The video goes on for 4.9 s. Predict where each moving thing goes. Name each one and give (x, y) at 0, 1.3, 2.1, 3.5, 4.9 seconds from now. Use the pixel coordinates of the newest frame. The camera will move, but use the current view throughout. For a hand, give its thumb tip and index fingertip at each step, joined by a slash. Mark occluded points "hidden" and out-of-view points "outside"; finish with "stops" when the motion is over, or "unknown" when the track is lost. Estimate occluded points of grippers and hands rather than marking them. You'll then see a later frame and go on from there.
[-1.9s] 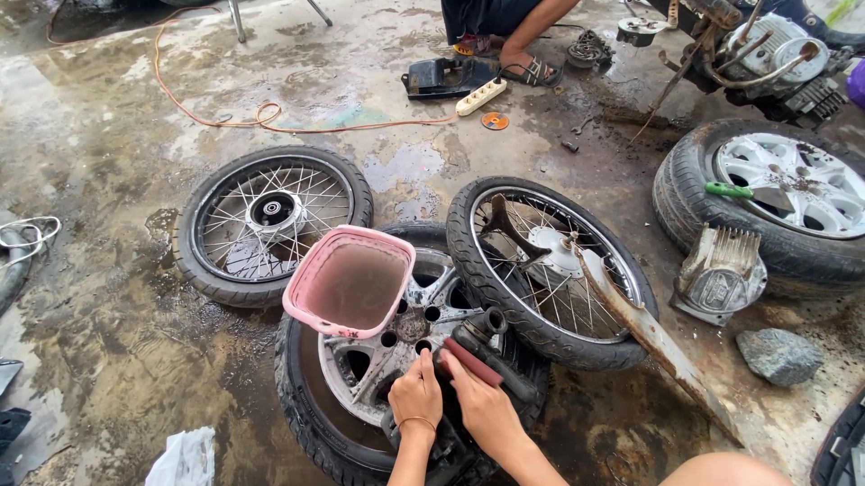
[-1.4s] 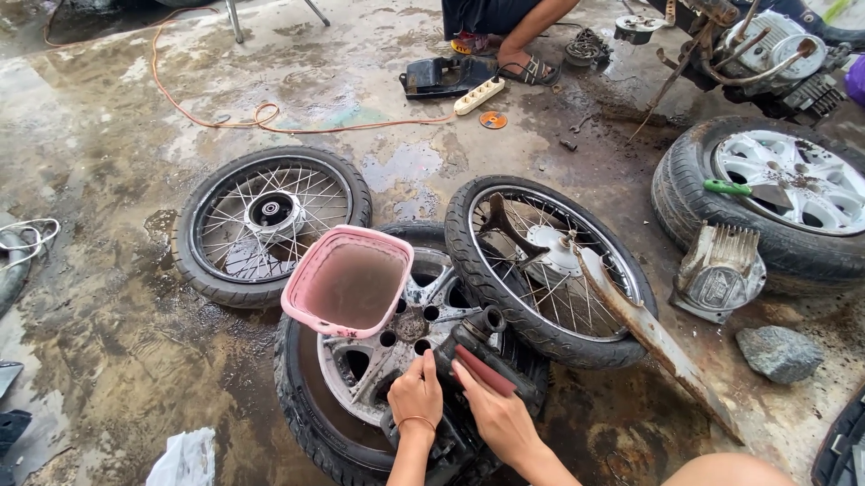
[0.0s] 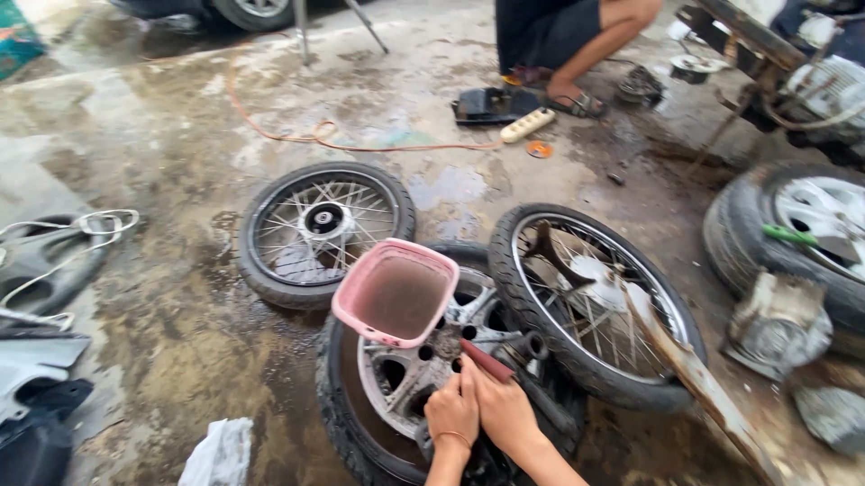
rolled dark red sandpaper: (487, 360) (521, 390) (503, 370) (494, 363) (517, 379)
right hand: (476, 388)/(467, 355) (506, 417)/(490, 381) (499, 396)/(479, 363) (483, 389)/(471, 354) (499, 398)/(489, 363)

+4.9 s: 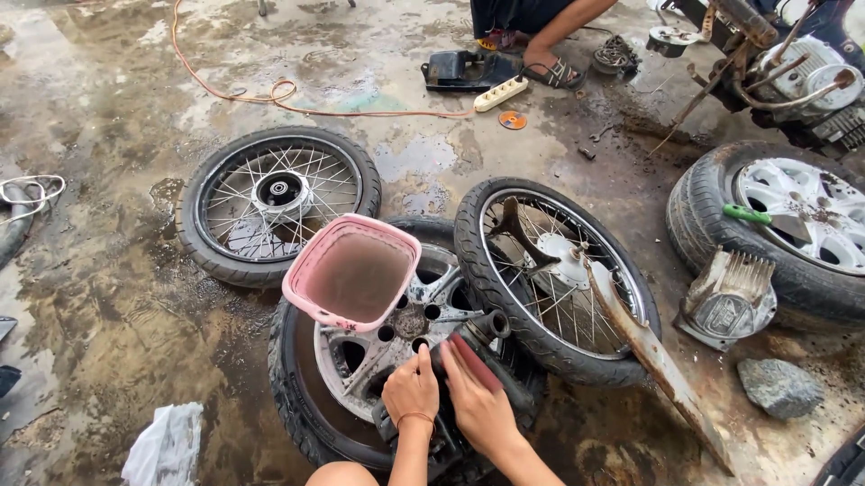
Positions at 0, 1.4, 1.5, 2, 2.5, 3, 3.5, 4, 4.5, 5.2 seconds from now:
rolled dark red sandpaper: (474, 362) (504, 405) (500, 396) (462, 348) (494, 383) (481, 363) (454, 330) (500, 389) (472, 359) (463, 351)
left hand: (422, 349)/(429, 375) (419, 347)/(429, 380) (420, 347)/(429, 380) (424, 347)/(432, 358) (429, 336)/(435, 362) (429, 344)/(435, 365) (426, 347)/(436, 370) (425, 340)/(431, 378) (426, 345)/(431, 380) (423, 346)/(435, 365)
right hand: (456, 380)/(446, 346) (468, 429)/(473, 385) (468, 423)/(471, 381) (452, 411)/(426, 358) (463, 416)/(458, 375) (461, 390)/(450, 351) (442, 358)/(432, 325) (482, 413)/(469, 374) (448, 390)/(436, 356) (444, 379)/(433, 344)

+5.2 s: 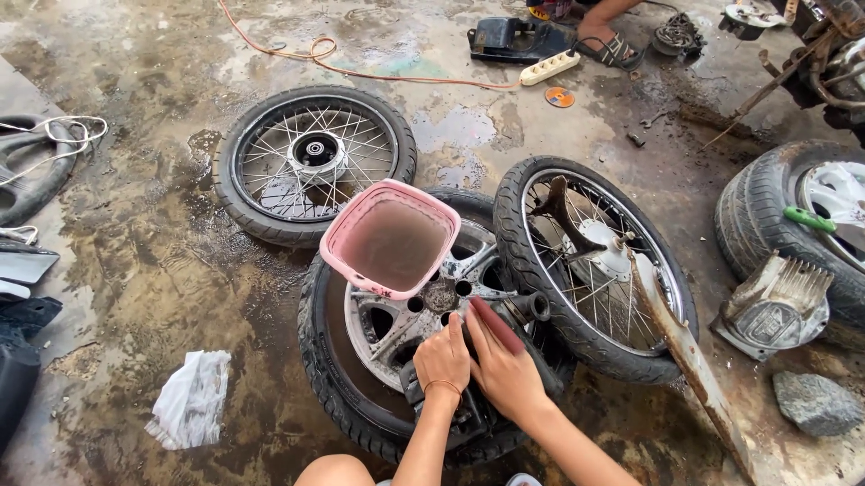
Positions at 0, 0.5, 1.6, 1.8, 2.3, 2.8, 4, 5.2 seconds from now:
rolled dark red sandpaper: (497, 325) (513, 344) (517, 353) (548, 394) (506, 339) (505, 333) (527, 368) (512, 344)
right hand: (475, 352)/(468, 316) (484, 374)/(484, 332) (486, 383)/(484, 341) (514, 420)/(511, 375) (477, 368)/(472, 330) (482, 363)/(473, 324) (491, 396)/(496, 352) (483, 377)/(481, 332)

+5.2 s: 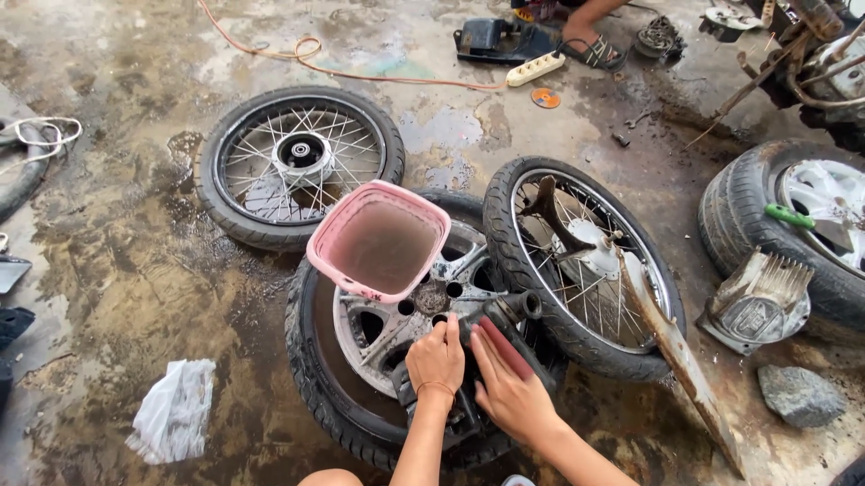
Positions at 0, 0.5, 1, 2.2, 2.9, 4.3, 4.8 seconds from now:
rolled dark red sandpaper: (506, 348) (524, 379) (483, 318) (525, 373) (534, 362) (542, 352) (540, 343)
left hand: (453, 320)/(449, 351) (447, 318)/(455, 343) (445, 318)/(453, 329) (445, 316)/(451, 339) (482, 337)/(455, 321) stops
right hand: (476, 382)/(474, 336) (494, 412)/(489, 365) (461, 344)/(455, 308) (518, 405)/(490, 363) (519, 387)/(508, 354) (544, 363)/(540, 356) (547, 351)/(541, 356)

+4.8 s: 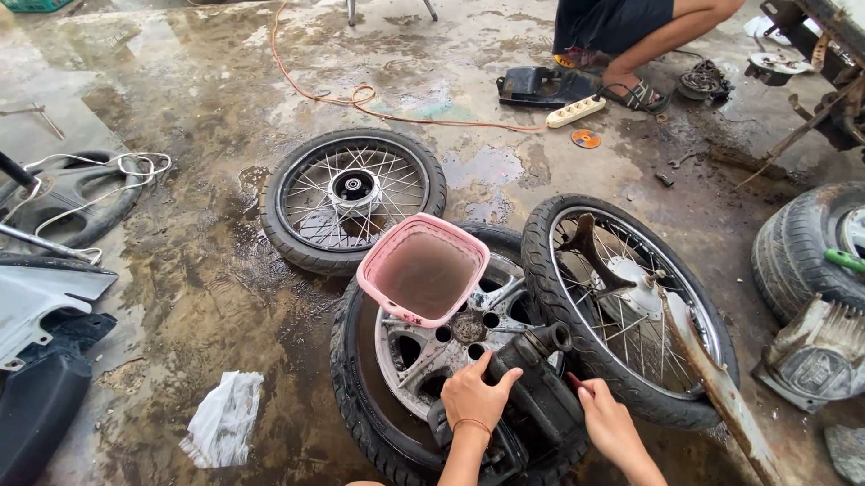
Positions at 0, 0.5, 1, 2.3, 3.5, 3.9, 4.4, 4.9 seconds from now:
rolled dark red sandpaper: (576, 383) (572, 382) (569, 381) (562, 381) (557, 375) (560, 382) (569, 376) (572, 382)
left hand: (520, 372)/(488, 355) (517, 374)/(487, 354) (517, 373)/(487, 355) (503, 363)/(487, 356) (496, 363)/(488, 361) stops
right hand: (583, 391)/(578, 397) (581, 388)/(575, 397) (578, 383)/(572, 393) (574, 387)/(568, 395) (565, 382)/(564, 390) (562, 392)/(564, 399) (577, 383)/(571, 391) (581, 385)/(575, 390)

